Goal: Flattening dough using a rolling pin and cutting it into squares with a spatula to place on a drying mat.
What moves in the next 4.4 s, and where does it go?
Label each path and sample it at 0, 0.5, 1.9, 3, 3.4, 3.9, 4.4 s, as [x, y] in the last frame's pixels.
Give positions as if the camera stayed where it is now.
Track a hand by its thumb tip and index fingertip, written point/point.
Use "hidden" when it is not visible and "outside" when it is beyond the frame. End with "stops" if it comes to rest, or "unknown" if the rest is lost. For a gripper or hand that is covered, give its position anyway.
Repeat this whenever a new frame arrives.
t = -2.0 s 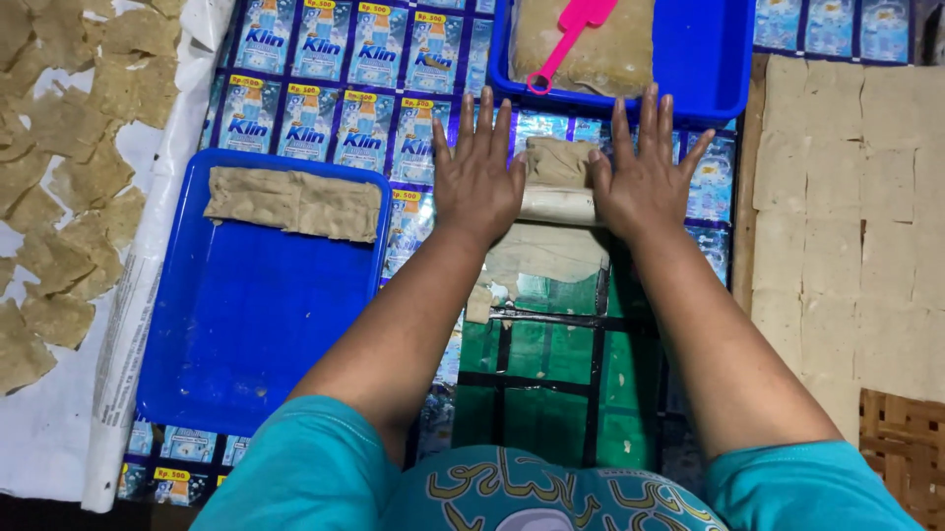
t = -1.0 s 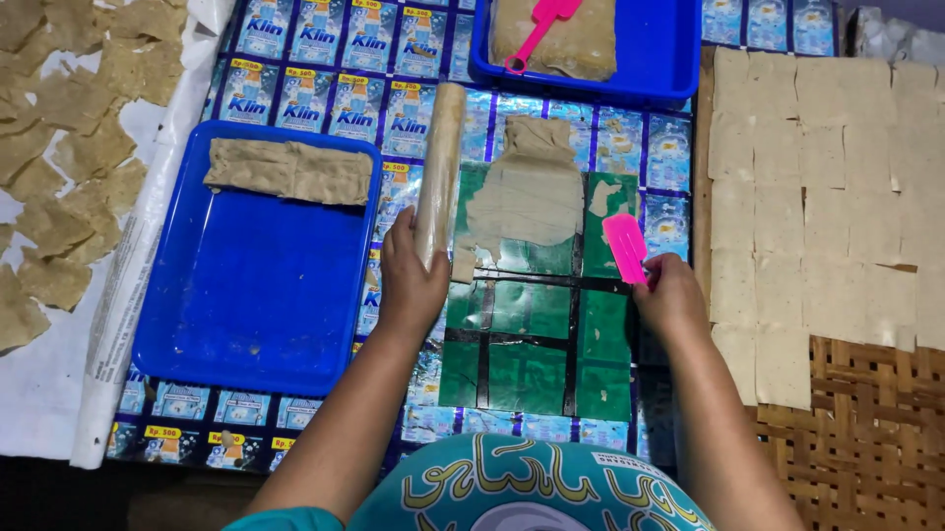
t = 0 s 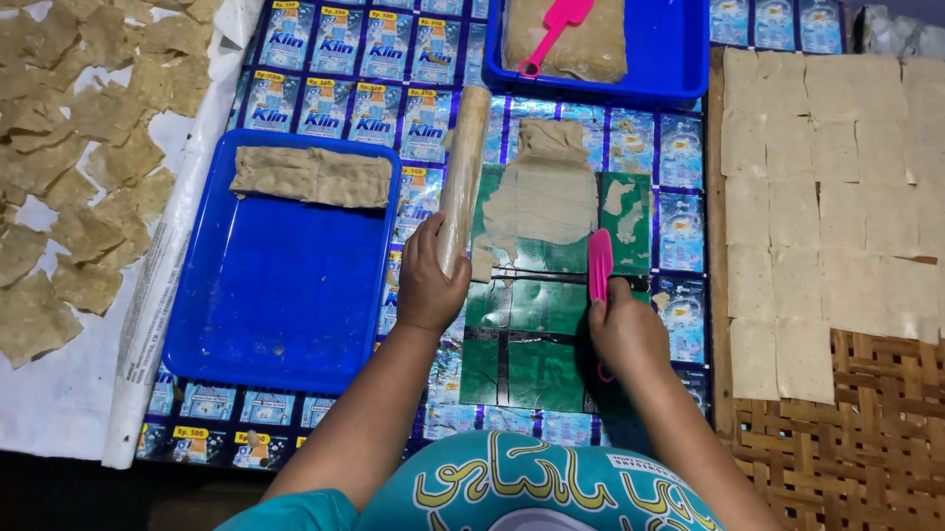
pink plastic spatula: [600, 295] [599, 264] [523, 287] [526, 212] [655, 205] [652, 214] [615, 208]
right hand: [597, 305]/[609, 297] [596, 275]/[604, 269] [522, 296]/[530, 292] [530, 221]/[537, 220] [642, 208]/[653, 203] [646, 221]/[649, 219] [610, 217]/[615, 216]

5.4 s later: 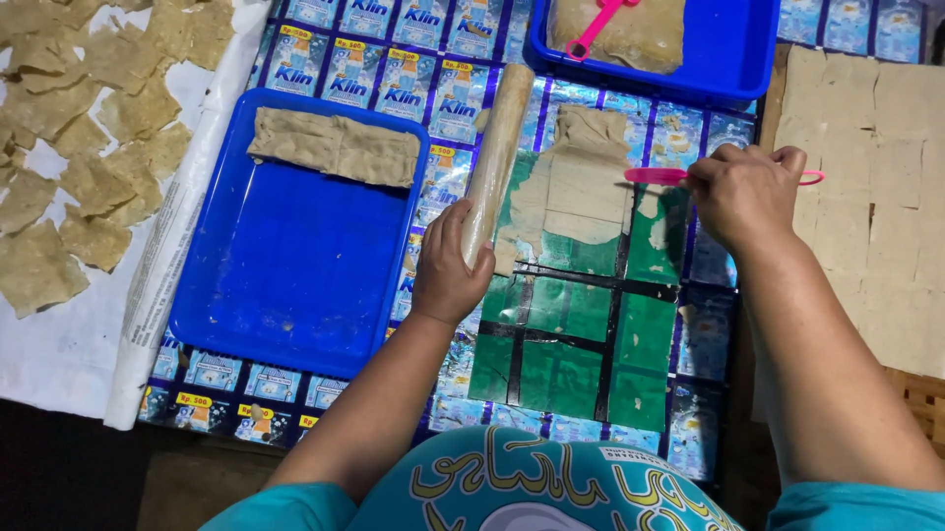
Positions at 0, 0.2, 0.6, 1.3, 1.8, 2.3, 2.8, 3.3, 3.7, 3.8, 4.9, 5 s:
pink plastic spatula: [704, 177] [701, 176] [664, 170] [682, 205] [665, 264] [669, 222] [642, 214] [646, 182] [660, 160] [667, 152] [571, 275] [571, 276]
right hand: [697, 183]/[700, 184] [694, 180]/[696, 180] [652, 171]/[655, 168] [679, 223]/[670, 195] [657, 272]/[646, 247] [662, 224]/[661, 206] [627, 225]/[639, 220] [628, 203]/[642, 206] [645, 183]/[651, 181] [660, 170]/[662, 170] [587, 309]/[579, 260] [587, 307]/[567, 258]

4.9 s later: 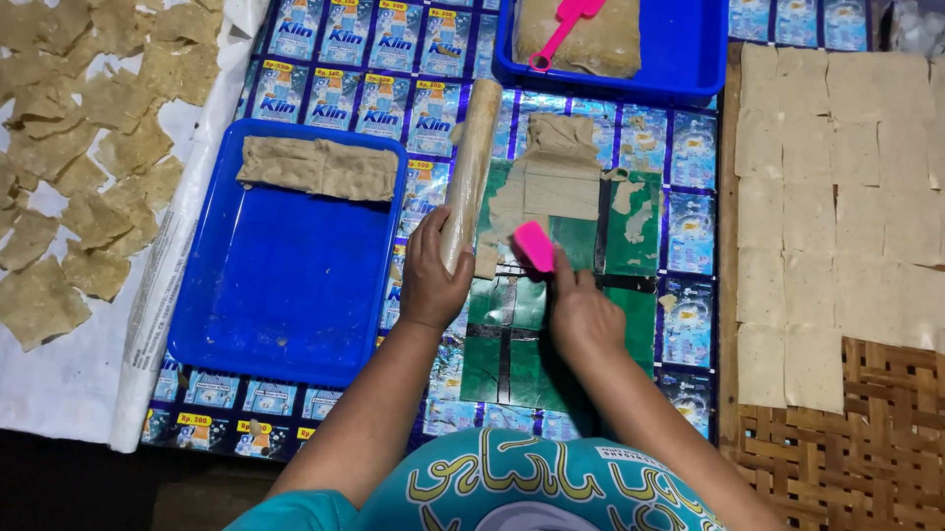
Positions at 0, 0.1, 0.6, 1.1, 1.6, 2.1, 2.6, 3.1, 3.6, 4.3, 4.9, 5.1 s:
pink plastic spatula: [555, 271] [555, 271] [643, 259] [643, 235] [612, 238] [612, 238] [612, 238] [612, 238] [612, 238] [619, 231] [651, 241] [589, 243]
thin dough square: [561, 196] [561, 196] [561, 196] [564, 193] [547, 187] [663, 313] [892, 334] [887, 368] [871, 376] stops
left hand: [467, 250]/[450, 210] [470, 250]/[450, 211] [548, 241]/[545, 198] [561, 215]/[564, 199] [542, 179]/[540, 171] [646, 299]/[644, 307] [684, 378]/[688, 368] [690, 382]/[694, 373] [690, 385]/[695, 376] [543, 312]/[553, 296] [469, 277]/[479, 244] [468, 277]/[478, 244]
right hand: [569, 299]/[558, 253] [568, 296]/[545, 252] [652, 268]/[633, 266] [635, 245]/[656, 238] [613, 233]/[595, 216] [704, 314]/[704, 301] [920, 357]/[942, 347] [909, 398]/[936, 388] [912, 406]/[923, 394] [677, 295]/[670, 272] [669, 258]/[647, 254] [598, 244]/[600, 254]

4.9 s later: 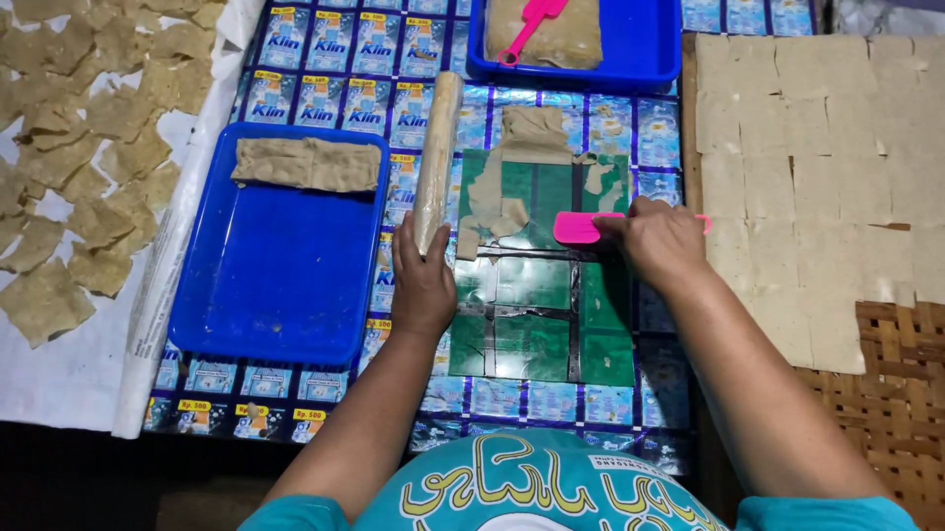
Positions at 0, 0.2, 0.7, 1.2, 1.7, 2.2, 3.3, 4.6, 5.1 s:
wooden rolling pin: [436, 171] [434, 170] [424, 167] [422, 159] [430, 160] [429, 146] [433, 126] [517, 134] [517, 150]
pink plastic spatula: [617, 227] [559, 232] [567, 178] [585, 184] [582, 179] [621, 217] [571, 186] [506, 211] [506, 211]
flattened piece of dough: [529, 140] [529, 140] [519, 131] [511, 124] [514, 125] [515, 124] [521, 139] [522, 154] [522, 154]
small dough scrap: [468, 242] [468, 242] [468, 242] [468, 242] [458, 235] [495, 167] hidden hidden hidden
left hand: [441, 259]/[448, 226] [440, 259]/[447, 227] [435, 257]/[442, 222] [442, 249]/[446, 223] [456, 253]/[451, 238] [488, 174]/[490, 169] [452, 169]/[434, 119] [501, 107]/[490, 114] [490, 130]/[485, 124]
right hand: [624, 231]/[606, 230] [558, 222]/[562, 233] [562, 179]/[559, 170] [582, 188]/[583, 180] [584, 209]/[581, 184] [617, 212]/[623, 205] [576, 183]/[580, 180] [568, 117]/[579, 135] [566, 140]/[573, 146]

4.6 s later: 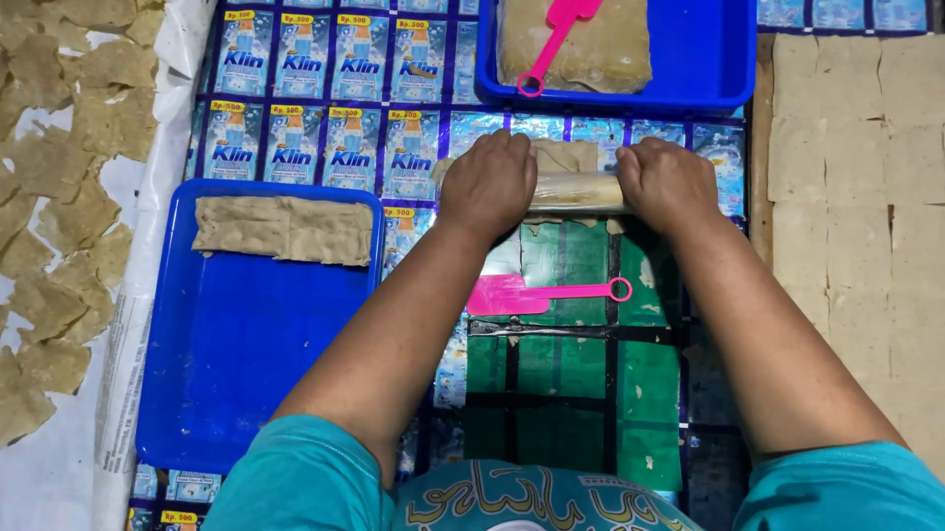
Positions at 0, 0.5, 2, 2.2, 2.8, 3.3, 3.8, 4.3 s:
wooden rolling pin: [555, 193] [555, 221] [550, 224] [503, 153] [443, 244] [448, 246] [457, 232] [545, 228]
pink plastic spatula: [543, 294] [543, 294] [543, 294] [531, 311] [649, 310] [602, 253] [548, 334] [551, 350]
left hand: [533, 152]/[519, 156] [519, 186]/[512, 175] [520, 258]/[494, 216] [505, 232]/[461, 212] [465, 293]/[422, 232] [466, 300]/[440, 239] [471, 292]/[423, 232] [510, 247]/[527, 204]
right hand: [619, 153]/[632, 169] [617, 187]/[625, 188] [657, 272]/[653, 252] [549, 323]/[538, 302] [629, 329]/[630, 335] [601, 302]/[610, 279] [555, 382]/[555, 342] [586, 185]/[607, 155]

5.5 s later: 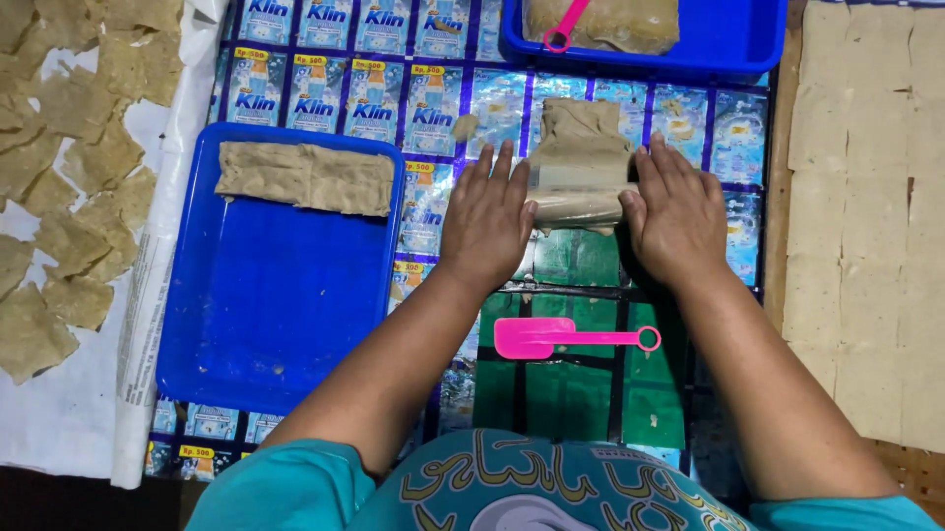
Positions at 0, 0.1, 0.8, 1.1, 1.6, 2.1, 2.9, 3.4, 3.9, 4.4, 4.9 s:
wooden rolling pin: [573, 208] [577, 203] [627, 262] [641, 250] [592, 230] [585, 178] [582, 248] [572, 216] [569, 184] [567, 189] [586, 241]
left hand: [534, 206]/[525, 164] [534, 216]/[530, 177] [635, 183]/[653, 133] [655, 172]/[655, 119] [539, 217]/[535, 178] [522, 121]/[509, 85] [523, 252]/[515, 209] [511, 200]/[494, 166] [513, 123]/[491, 81] [517, 143]/[506, 93] [531, 263]/[518, 207]
right hand: [620, 194]/[637, 149] [621, 222]/[638, 166] [661, 301]/[684, 260] [664, 308]/[695, 274] [627, 254]/[662, 188] [643, 119]/[656, 81] [622, 264]/[668, 207] [607, 213]/[649, 164] [616, 131]/[634, 86] [612, 148]/[626, 104] [609, 268]/[637, 210]

